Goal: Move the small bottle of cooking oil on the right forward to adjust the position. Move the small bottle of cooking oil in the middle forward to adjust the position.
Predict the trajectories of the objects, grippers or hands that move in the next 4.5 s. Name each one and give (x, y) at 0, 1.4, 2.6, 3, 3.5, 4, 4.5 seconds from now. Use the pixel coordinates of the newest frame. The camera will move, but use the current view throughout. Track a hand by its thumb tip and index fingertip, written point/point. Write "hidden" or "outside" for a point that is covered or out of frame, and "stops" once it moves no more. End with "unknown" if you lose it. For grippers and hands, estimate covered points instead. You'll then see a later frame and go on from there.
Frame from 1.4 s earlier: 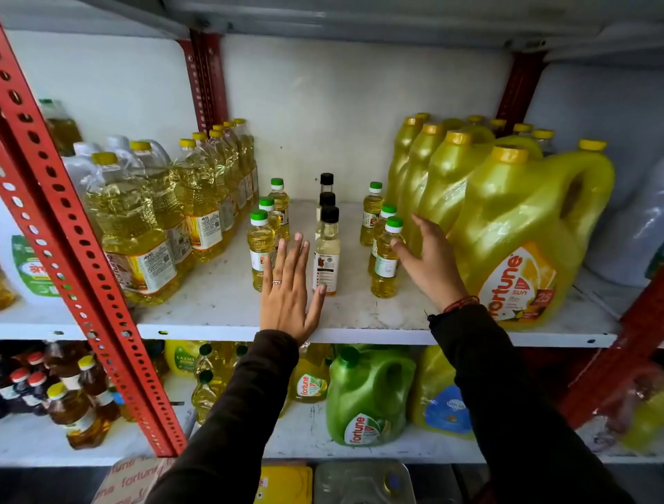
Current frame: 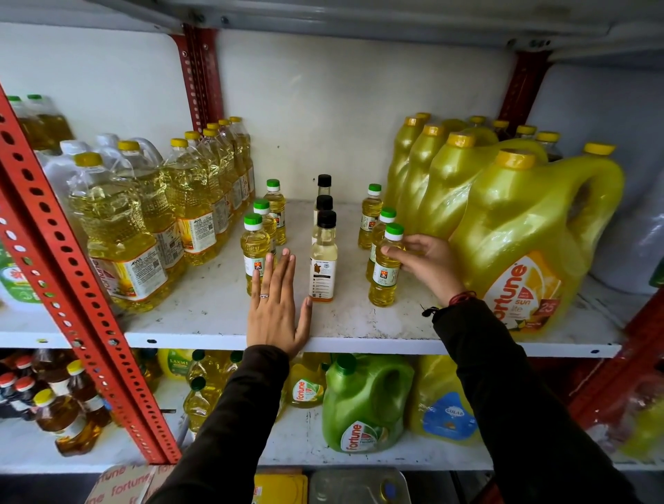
small green-capped oil bottle: (386, 268) (393, 284) (405, 289) stops
small black-capped oil bottle: (324, 262) (324, 262) (324, 262) (324, 262) (318, 265) (317, 264) (316, 276)
left hand: (309, 293)/(286, 255) (308, 293)/(286, 256) (312, 298)/(290, 261) (291, 301)/(276, 262) stops
right hand: (382, 249)/(394, 241) (382, 265)/(405, 257) (390, 255)/(423, 221) (327, 245)/(341, 224) (307, 249)/(325, 238) (311, 246)/(318, 241) (313, 250)/(320, 250)

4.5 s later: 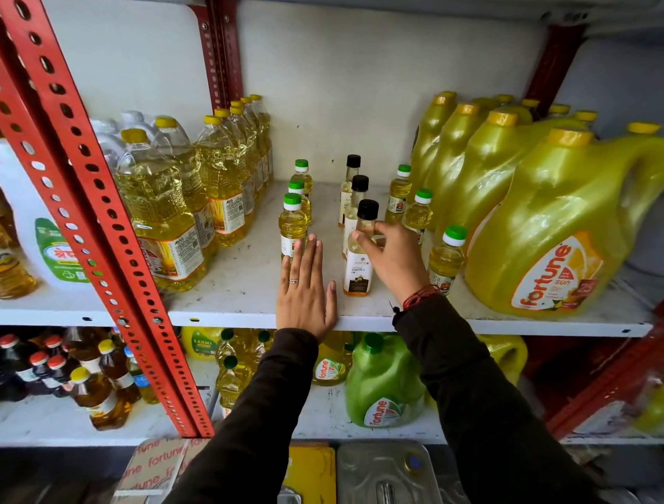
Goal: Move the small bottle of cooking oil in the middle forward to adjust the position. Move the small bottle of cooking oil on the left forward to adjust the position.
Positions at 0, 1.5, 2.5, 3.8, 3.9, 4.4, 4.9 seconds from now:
small green-capped oil bottle: (293, 231) (293, 231) (289, 241) (290, 245) (288, 247) (284, 266) (283, 268)
left hand: (330, 279)/(312, 241) (302, 270)/(280, 231) (262, 276)/(245, 236) stops
right hand: (356, 229)/(360, 229) (327, 204)/(371, 167) (263, 220)/(297, 216) (269, 223)/(289, 217) (267, 226)/(288, 219) (261, 243)/(283, 234) (259, 244)/(283, 237)

